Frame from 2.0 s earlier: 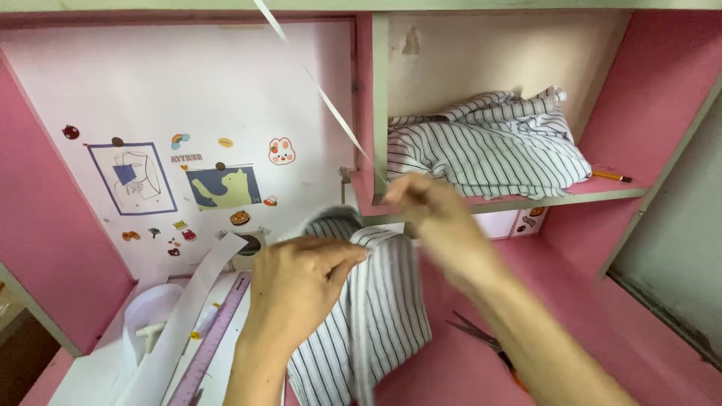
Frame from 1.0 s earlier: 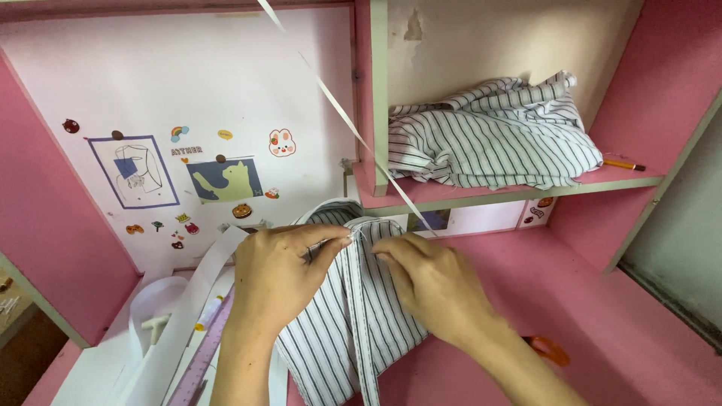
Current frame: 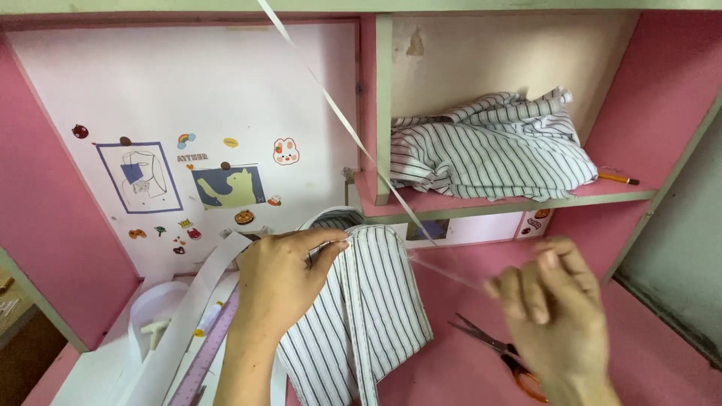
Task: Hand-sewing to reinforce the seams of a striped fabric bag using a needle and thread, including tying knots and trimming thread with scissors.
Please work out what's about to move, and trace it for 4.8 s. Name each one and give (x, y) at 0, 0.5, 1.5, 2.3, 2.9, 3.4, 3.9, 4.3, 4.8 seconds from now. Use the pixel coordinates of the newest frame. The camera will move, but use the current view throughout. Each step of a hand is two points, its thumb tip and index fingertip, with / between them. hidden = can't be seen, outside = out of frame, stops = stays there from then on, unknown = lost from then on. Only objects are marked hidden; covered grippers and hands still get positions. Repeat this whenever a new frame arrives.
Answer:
striped fabric bag: (352, 314) (356, 324) (362, 315) (366, 310) (362, 313) (362, 312) (364, 304) (359, 301) (356, 301)
needle with white thread: (485, 286) outside (376, 248) (380, 247) (377, 253) (383, 238) (363, 231) stops
left hand: (341, 241)/(342, 240) (353, 250)/(358, 248) (362, 255)/(371, 242) (366, 241)/(368, 244) (376, 270)/(371, 276) (357, 290)/(367, 265) (356, 240)/(358, 238) (346, 242)/(351, 247) (352, 260)/(351, 269)
right hand: (544, 259)/(537, 262) (611, 354)/(592, 346) (376, 259)/(375, 258) (389, 252)/(384, 259) (389, 257)/(376, 248) (388, 249)/(373, 265) (369, 244)/(353, 236) (366, 242)/(355, 245) (366, 243)/(355, 243)

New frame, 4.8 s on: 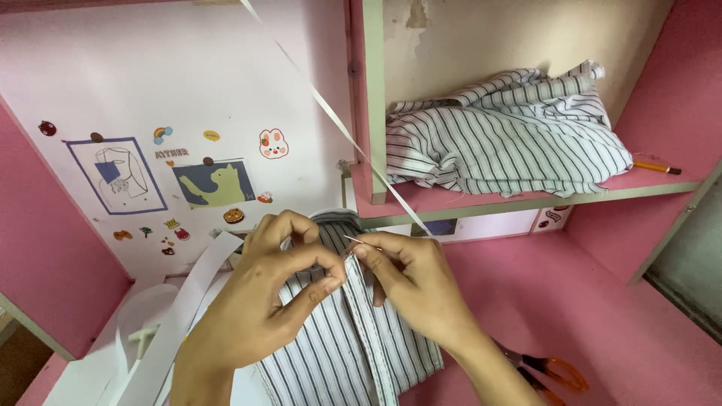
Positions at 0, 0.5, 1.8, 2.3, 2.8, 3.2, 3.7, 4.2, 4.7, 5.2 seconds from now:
striped fabric bag: (344, 325) (354, 322) (342, 336) (348, 334) (351, 332) (349, 333) (357, 338) (368, 350) (376, 355) (377, 340)
needle with white thread: (354, 240) (372, 233) (373, 284) (386, 326) (406, 342) (412, 330) (428, 336) (439, 334) (449, 325) (506, 285)
left hand: (336, 279)/(337, 287) (367, 271)/(353, 233) (352, 266)/(354, 238) (349, 260)/(352, 259) (350, 260)/(358, 259) (355, 262)/(365, 252) (373, 266)/(382, 260) (377, 263)/(386, 264) (400, 254)/(396, 246) (374, 241)/(373, 244)
right hand: (358, 252)/(346, 252) (379, 245)/(360, 242) (379, 301)/(370, 281) (385, 327)/(378, 334) (427, 369)/(421, 374) (425, 354)/(426, 360) (437, 349)/(440, 368) (447, 344)/(450, 368) (454, 338)/(462, 356) (510, 289)/(514, 272)

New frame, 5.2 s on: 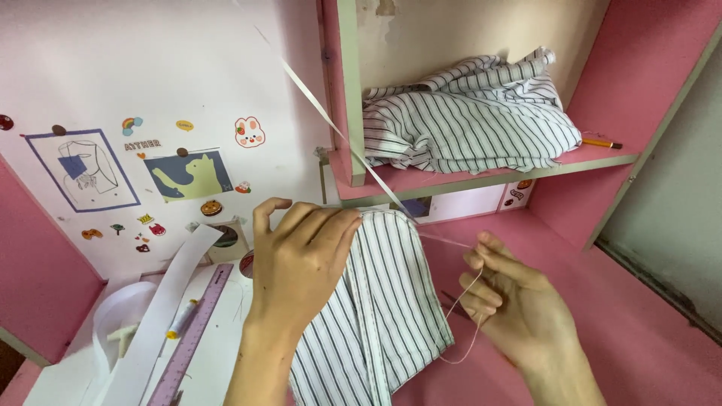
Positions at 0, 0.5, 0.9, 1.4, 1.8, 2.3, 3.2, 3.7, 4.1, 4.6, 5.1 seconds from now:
striped fabric bag: (363, 307) (363, 308) (364, 310) (362, 314) (361, 317) (362, 320) (353, 324) stops
orange-handled scissors: (453, 301) (453, 301) (496, 327) (496, 322) (506, 334) (474, 272) (415, 279) (403, 284) (399, 284) (411, 274) (423, 277)
needle with white thread: (476, 253) (460, 321) (476, 364) stops
left hand: (356, 217)/(355, 219) (334, 215)/(336, 216) (336, 233)/(344, 204) (338, 226)/(343, 202) (336, 224)/(349, 214) (342, 224)/(334, 219) (334, 226)/(318, 217) (333, 228)/(317, 219) (329, 227)/(315, 217) (330, 227)/(314, 214) (337, 229)/(330, 220)
right hand: (480, 255)/(483, 240) (465, 326)/(456, 311) (518, 351)/(503, 326) (528, 338)/(509, 314) (523, 360)/(524, 346) (488, 301)/(495, 267) (445, 293)/(440, 272) (426, 298)/(429, 274) (431, 289)/(424, 274) (433, 302)/(434, 260) (446, 303)/(447, 265)

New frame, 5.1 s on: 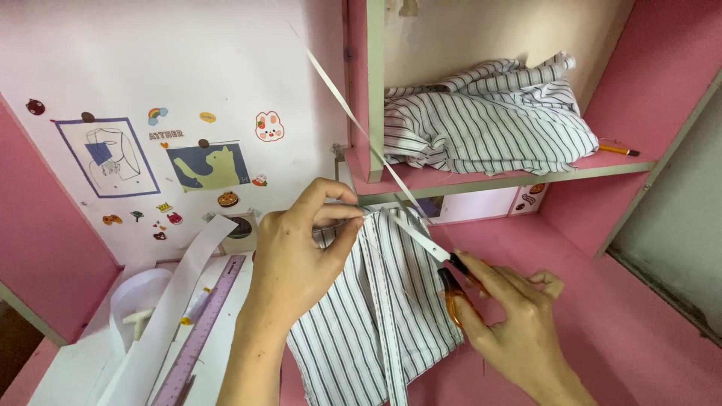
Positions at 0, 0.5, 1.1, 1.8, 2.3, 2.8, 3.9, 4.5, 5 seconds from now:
striped fabric bag: (369, 307) (373, 299) (370, 305) (355, 314) (324, 281) (334, 289) (343, 307) (339, 311) (336, 310)
orange-handled scissors: (444, 261) (508, 307) (516, 313) stops
needle with white thread: (484, 367) (484, 367) (484, 367) (440, 296) (514, 302) (497, 251) (416, 286) (363, 244) (364, 247)
left hand: (357, 217)/(351, 207) (337, 208)/(327, 209) (327, 245)/(339, 231) (322, 237)/(335, 194) (280, 210)/(292, 161) (289, 211)/(305, 167) (352, 234)/(353, 233) (350, 242)/(359, 236) (350, 241)/(355, 234)
right hand: (457, 297)/(460, 259) (514, 328)/(511, 318) (483, 286)/(475, 274) (446, 310)/(442, 327) (525, 309)/(512, 325) (598, 290)/(579, 279) (425, 278)/(409, 272) (378, 271)/(355, 254) (374, 259)/(356, 249)

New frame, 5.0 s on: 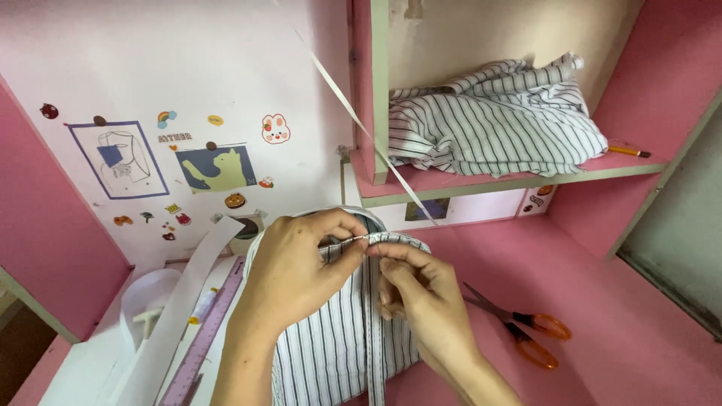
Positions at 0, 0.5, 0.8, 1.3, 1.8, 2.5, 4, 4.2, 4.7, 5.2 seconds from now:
striped fabric bag: (344, 314) (346, 308) (350, 303) (361, 304) (358, 303) (353, 299) (357, 310) stops
needle with white thread: (372, 250) (372, 251) (380, 246) (392, 237) (388, 232) (382, 232) (401, 251) (397, 260) (396, 258) (396, 251)
left hand: (358, 245)/(364, 239) (358, 244)/(365, 233) (365, 239)/(375, 238) (376, 238)/(386, 251) (373, 238)/(388, 235) (355, 240)/(384, 235) (366, 234)/(375, 226) (366, 233)/(374, 228) (361, 234)/(371, 228) (362, 233)/(370, 235)
right hand: (382, 263)/(364, 253) (381, 255)/(363, 251) (388, 252)/(373, 253) (398, 244)/(379, 251) (397, 245)/(386, 256) (387, 253)/(378, 266) (422, 278)/(405, 272) (404, 278)/(400, 275) (402, 283)/(404, 275) (409, 281)/(407, 281)

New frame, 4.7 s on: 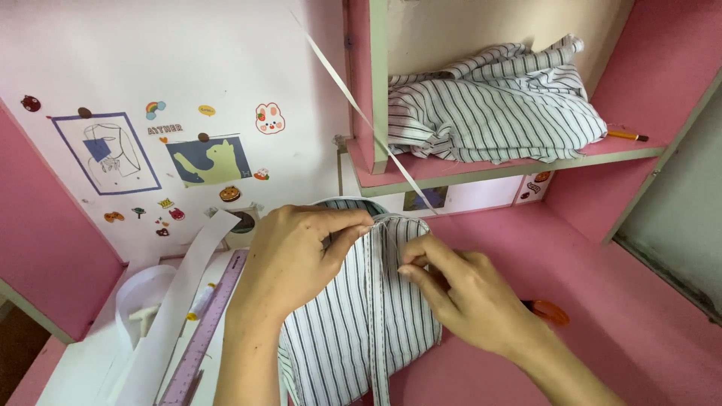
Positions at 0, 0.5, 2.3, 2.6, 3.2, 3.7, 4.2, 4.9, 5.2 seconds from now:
needle with white thread: (397, 250) (397, 242) (554, 387) (540, 364) (513, 317) (440, 232) (381, 206) (437, 325) (474, 351)
left hand: (363, 226)/(372, 220) (363, 225)/(371, 227) (328, 210)/(339, 216) (330, 213)/(341, 217) (365, 223)/(350, 216) (352, 213)/(360, 215) (350, 213)/(359, 202) (349, 203)/(352, 214) (342, 204)/(358, 208)
right hand: (405, 275)/(408, 268) (412, 273)/(410, 273) (578, 378)/(561, 393) unknown

